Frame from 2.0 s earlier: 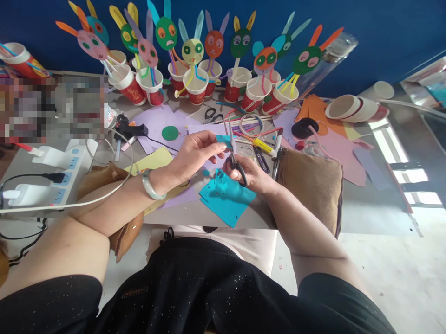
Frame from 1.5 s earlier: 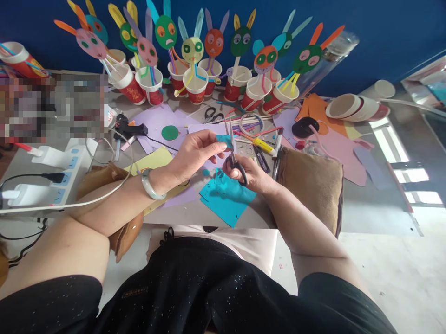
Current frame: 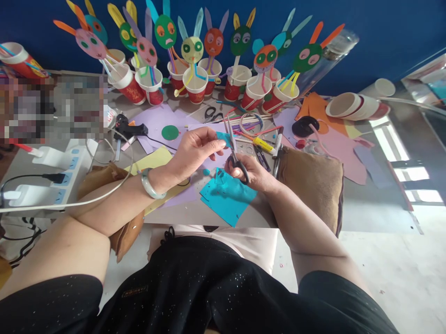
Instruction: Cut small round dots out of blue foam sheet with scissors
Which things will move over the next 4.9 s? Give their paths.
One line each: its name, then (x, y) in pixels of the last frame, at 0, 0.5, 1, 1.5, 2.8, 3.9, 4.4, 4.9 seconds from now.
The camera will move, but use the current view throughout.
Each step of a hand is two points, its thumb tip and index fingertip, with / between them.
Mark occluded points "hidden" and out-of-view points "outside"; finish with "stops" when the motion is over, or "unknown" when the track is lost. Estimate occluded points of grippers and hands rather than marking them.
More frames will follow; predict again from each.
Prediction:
left hand: (230, 142)/(215, 146) (228, 140)/(217, 144) (228, 138)/(217, 142) (225, 135)/(217, 140) (222, 138)/(216, 141) (220, 131)/(213, 134) (227, 132)/(216, 137) (224, 139)/(217, 141)

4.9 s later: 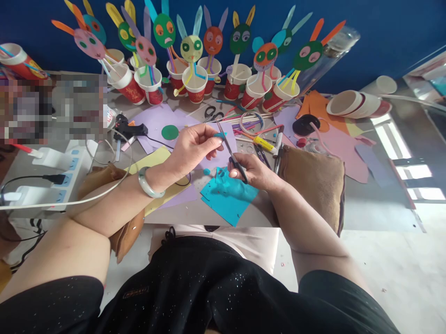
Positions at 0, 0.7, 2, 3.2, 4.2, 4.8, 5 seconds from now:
black-handled scissors: (231, 154) (232, 154) (233, 154) (251, 152) (231, 157) stops
small blue foam piece (round dot): (220, 135) (219, 133) (214, 131) (226, 157) (218, 138) stops
left hand: (224, 138)/(218, 141) (224, 135)/(215, 138) (220, 132)/(212, 134) (226, 163)/(223, 160) (221, 145)/(221, 145) stops
right hand: (227, 173)/(233, 172) (223, 171)/(240, 169) (224, 170)/(243, 169) (225, 166)/(241, 163) (225, 175)/(237, 171) stops

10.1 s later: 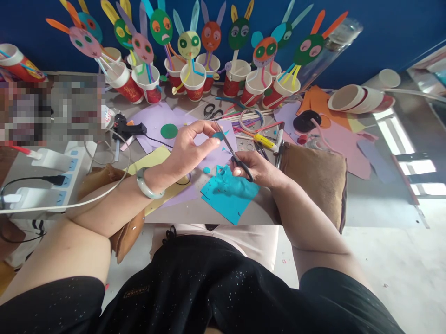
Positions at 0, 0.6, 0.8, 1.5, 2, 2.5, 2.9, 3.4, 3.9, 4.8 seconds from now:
black-handled scissors: (233, 153) (234, 154) (239, 170) (249, 134) (246, 132) (248, 126) (237, 138) (224, 152) (219, 158) (246, 139)
small blue foam piece (round dot): (219, 135) (218, 135) (216, 135) (223, 148) (219, 164) hidden hidden hidden hidden hidden
large blue foam sheet: (230, 195) (230, 195) (230, 195) (230, 195) (230, 195) (230, 195) (230, 195) (230, 195) (230, 195) (240, 168)
left hand: (216, 140)/(213, 140) (215, 139)/(212, 140) (215, 137)/(211, 139) (223, 151)/(218, 151) (216, 164)/(214, 166) (205, 167)/(205, 166) (209, 180)/(211, 172) (207, 162)/(207, 164) (208, 164)/(208, 160) (215, 214)/(217, 195)
right hand: (230, 172)/(238, 171) (231, 173)/(240, 170) (247, 198)/(241, 183) (231, 149)/(255, 147) (231, 147)/(251, 144) (235, 141)/(255, 138) (229, 155)/(246, 145) (228, 166)/(235, 153) (228, 169)/(228, 158) (246, 157)/(253, 145)

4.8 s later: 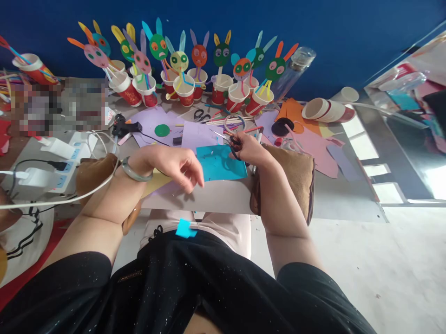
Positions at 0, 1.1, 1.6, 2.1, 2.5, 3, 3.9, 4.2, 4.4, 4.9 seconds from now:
black-handled scissors: (229, 139) (284, 108) (404, 143) (297, 114) (235, 132) (237, 131) (241, 131) (243, 129) stops
large blue foam sheet: (222, 162) (252, 125) (359, 130) (313, 143) stops
small blue foam square: (185, 228) (204, 152) (207, 150) (209, 140) (211, 145) (213, 143) (212, 139) (212, 135) (210, 134) (207, 140)
left hand: (193, 192)/(198, 180) (198, 152)/(202, 152) (200, 151)/(202, 150) (205, 143)/(200, 145) (208, 144)/(204, 148) (217, 157)/(208, 152) (212, 133)/(205, 135) (219, 138)/(212, 138) (212, 141)/(206, 141) (204, 135)/(205, 138)
right hand: (229, 155)/(234, 144) (264, 121)/(280, 118) (321, 93)/(315, 106) (238, 117)/(241, 121) (208, 144)/(221, 149) (210, 145)/(220, 147) (211, 144)/(221, 146) (213, 141)/(222, 147) stops

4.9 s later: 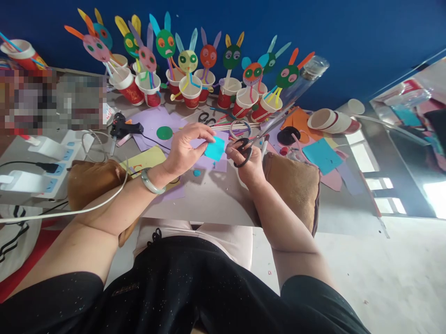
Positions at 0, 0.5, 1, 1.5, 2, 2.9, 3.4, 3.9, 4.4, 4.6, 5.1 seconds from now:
black-handled scissors: (255, 139) (255, 138) (251, 140) (253, 140) (259, 141) (267, 138) (257, 141) (234, 150) (239, 147) (248, 143) (247, 145)
small blue foam square: (215, 148) (218, 142) (218, 151) (217, 151) (220, 152) (222, 145) (227, 149) (220, 155) (221, 159) (221, 157) (222, 155)
left hand: (210, 141)/(212, 145) (212, 145)/(215, 144) (216, 149)/(217, 150) (221, 156)/(215, 152) (218, 152)/(219, 147) (220, 147)/(214, 142) (231, 157)/(218, 147) (232, 160)/(220, 154) (229, 154)/(220, 154) (229, 151)/(221, 152) (229, 151)/(221, 148)
right hand: (223, 147)/(229, 155) (223, 145)/(228, 154) (220, 148)/(228, 156) (219, 150)/(226, 154) (225, 150)/(230, 153) (237, 137)/(229, 135) (224, 147)/(229, 156) (210, 163)/(225, 163) (212, 159)/(227, 160) (217, 158)/(224, 159) (216, 156)/(225, 159)

